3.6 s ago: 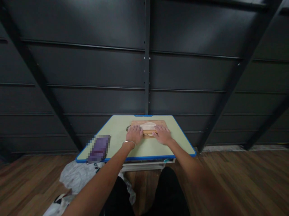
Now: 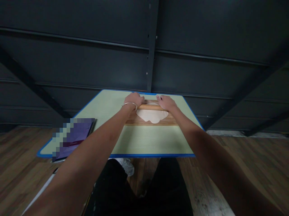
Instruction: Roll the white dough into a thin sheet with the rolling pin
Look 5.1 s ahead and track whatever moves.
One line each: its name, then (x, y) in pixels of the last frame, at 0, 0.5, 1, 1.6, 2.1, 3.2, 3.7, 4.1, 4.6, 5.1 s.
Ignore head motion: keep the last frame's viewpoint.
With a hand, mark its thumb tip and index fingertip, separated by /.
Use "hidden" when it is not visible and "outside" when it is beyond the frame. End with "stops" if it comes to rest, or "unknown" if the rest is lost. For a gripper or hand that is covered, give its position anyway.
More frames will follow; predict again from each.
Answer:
left hand: (143, 98)/(140, 100) (142, 97)/(139, 99) (145, 99)/(141, 99) (144, 96)/(143, 96) (144, 95)/(143, 97) (143, 90)/(142, 91) (144, 91)/(142, 91) (144, 90)/(141, 90) (145, 89)/(142, 91) (145, 91)/(142, 93)
right hand: (156, 96)/(159, 101) (157, 94)/(160, 99) (157, 91)/(159, 96) (154, 90)/(157, 94) (151, 89)/(154, 95) (151, 88)/(154, 93) (153, 88)/(155, 93) (155, 86)/(156, 92) (156, 86)/(157, 91) (157, 90)/(159, 95)

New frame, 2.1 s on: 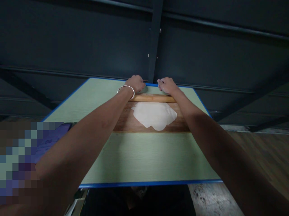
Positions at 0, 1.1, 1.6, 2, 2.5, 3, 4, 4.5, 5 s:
left hand: (144, 86)/(143, 88) (144, 80)/(142, 80) (144, 80)/(141, 80) (144, 79)/(141, 80) (145, 79)/(142, 81) (146, 81)/(142, 84) (146, 85)/(141, 86) (147, 86)/(142, 87) (146, 88)/(142, 88)
right hand: (154, 79)/(157, 87) (154, 77)/(158, 84) (156, 77)/(158, 84) (159, 75)/(160, 82) (160, 75)/(161, 81) (162, 80)/(163, 86) (162, 84)/(164, 89) (163, 86)/(166, 89) (161, 89)/(164, 92)

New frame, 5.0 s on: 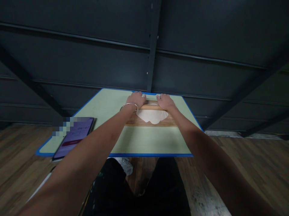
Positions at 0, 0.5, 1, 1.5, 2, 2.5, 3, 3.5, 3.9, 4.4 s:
wooden rolling pin: (151, 107) (151, 108) (151, 109) (151, 110) (151, 111) (151, 112) (151, 113) (153, 116) stops
left hand: (145, 96)/(142, 96) (145, 99)/(143, 99) (146, 101)/(146, 98) (148, 104)/(148, 102) (147, 105)/(147, 106) (147, 107)/(146, 107) (146, 110)/(145, 110) (145, 117)/(146, 113) (140, 109)/(135, 114) (139, 109)/(134, 114)
right hand: (157, 96)/(159, 99) (155, 99)/(155, 102) (154, 103)/(151, 102) (153, 105)/(150, 104) (153, 107)/(152, 107) (154, 110)/(152, 109) (153, 115)/(151, 109) (160, 116)/(158, 114) (162, 110)/(164, 115) (163, 110)/(164, 114)

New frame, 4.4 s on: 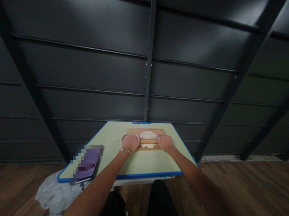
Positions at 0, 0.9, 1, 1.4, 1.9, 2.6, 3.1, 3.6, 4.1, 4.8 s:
wooden rolling pin: (148, 142) (147, 140) (148, 140) (148, 139) (148, 138) (148, 137) (148, 137) (148, 136) stops
right hand: (157, 136)/(159, 140) (157, 134)/(158, 137) (157, 134)/(158, 136) (157, 133)/(158, 135) (157, 131)/(158, 133) (156, 130)/(157, 132) (154, 129)/(156, 132) (156, 125)/(157, 129) (155, 124)/(157, 126) (155, 122)/(156, 125)

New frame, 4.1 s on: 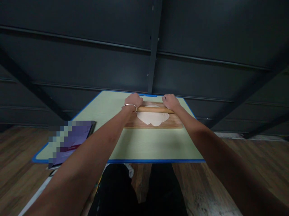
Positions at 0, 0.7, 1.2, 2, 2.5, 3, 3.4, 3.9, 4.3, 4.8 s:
right hand: (163, 97)/(164, 101) (161, 95)/(162, 99) (160, 95)/(161, 98) (159, 94)/(160, 96) (158, 96)/(160, 97) (158, 94)/(161, 97) (159, 92)/(161, 95) (161, 90)/(162, 93) (157, 96)/(159, 101) (155, 101)/(160, 99)

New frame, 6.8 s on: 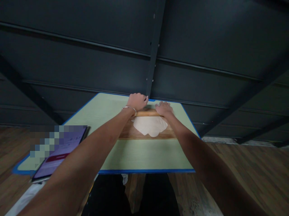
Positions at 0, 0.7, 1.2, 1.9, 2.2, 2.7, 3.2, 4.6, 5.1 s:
left hand: (148, 97)/(144, 101) (149, 99)/(144, 102) (148, 101)/(144, 104) (145, 103)/(142, 105) (145, 104)/(142, 106) (146, 106)/(142, 107) (143, 107)/(138, 105) unknown
right hand: (156, 105)/(160, 105) (157, 105)/(160, 106) (157, 106)/(160, 107) (158, 106)/(160, 107) (158, 107)/(160, 108) (159, 109)/(160, 109) (160, 111)/(160, 110) (160, 113)/(159, 112) (161, 115)/(159, 113)

